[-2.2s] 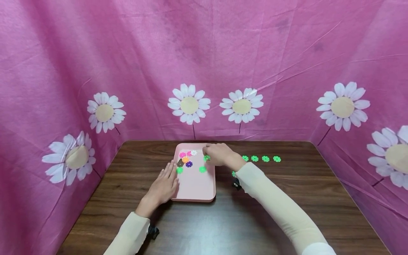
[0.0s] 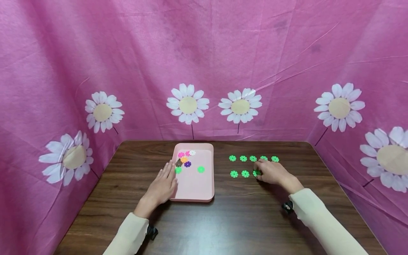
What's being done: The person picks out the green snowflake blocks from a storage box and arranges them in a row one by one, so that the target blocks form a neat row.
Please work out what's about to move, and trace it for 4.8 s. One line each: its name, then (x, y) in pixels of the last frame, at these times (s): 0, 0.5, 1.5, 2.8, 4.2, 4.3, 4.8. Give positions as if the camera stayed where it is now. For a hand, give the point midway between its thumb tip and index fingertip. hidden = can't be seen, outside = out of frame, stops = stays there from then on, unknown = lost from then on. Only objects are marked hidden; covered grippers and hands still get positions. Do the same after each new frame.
right hand: (261, 176) (260, 177) (232, 165) (206, 166) stops

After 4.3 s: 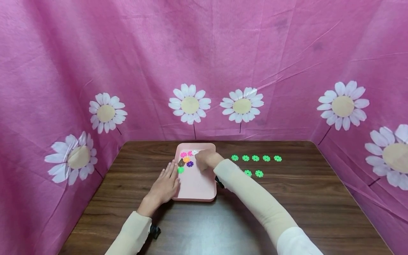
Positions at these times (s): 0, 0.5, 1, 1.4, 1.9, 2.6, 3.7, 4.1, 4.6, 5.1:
green snowflake block: hidden hidden hidden hidden (203, 160) (231, 153) (268, 166) (270, 171) stops
right hand: (206, 167) (208, 167) (206, 167) (206, 166) (207, 162) (236, 155) (273, 168) (275, 174) (274, 173) (252, 158)

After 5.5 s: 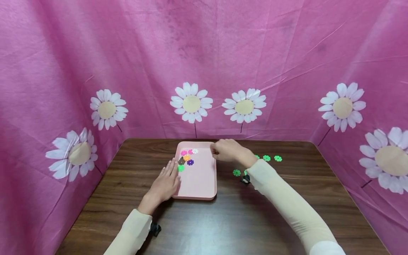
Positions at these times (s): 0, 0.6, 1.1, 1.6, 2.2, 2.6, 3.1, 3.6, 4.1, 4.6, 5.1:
green snowflake block: (181, 168) (181, 168) (181, 168) (186, 169) (186, 169) (186, 169) (198, 161) (223, 153) (253, 154) (276, 161) (282, 171)
right hand: (219, 157) (194, 166) (188, 172) (190, 171) (188, 170) (189, 172) (200, 164) (226, 155) (256, 156) (277, 164) (286, 174)

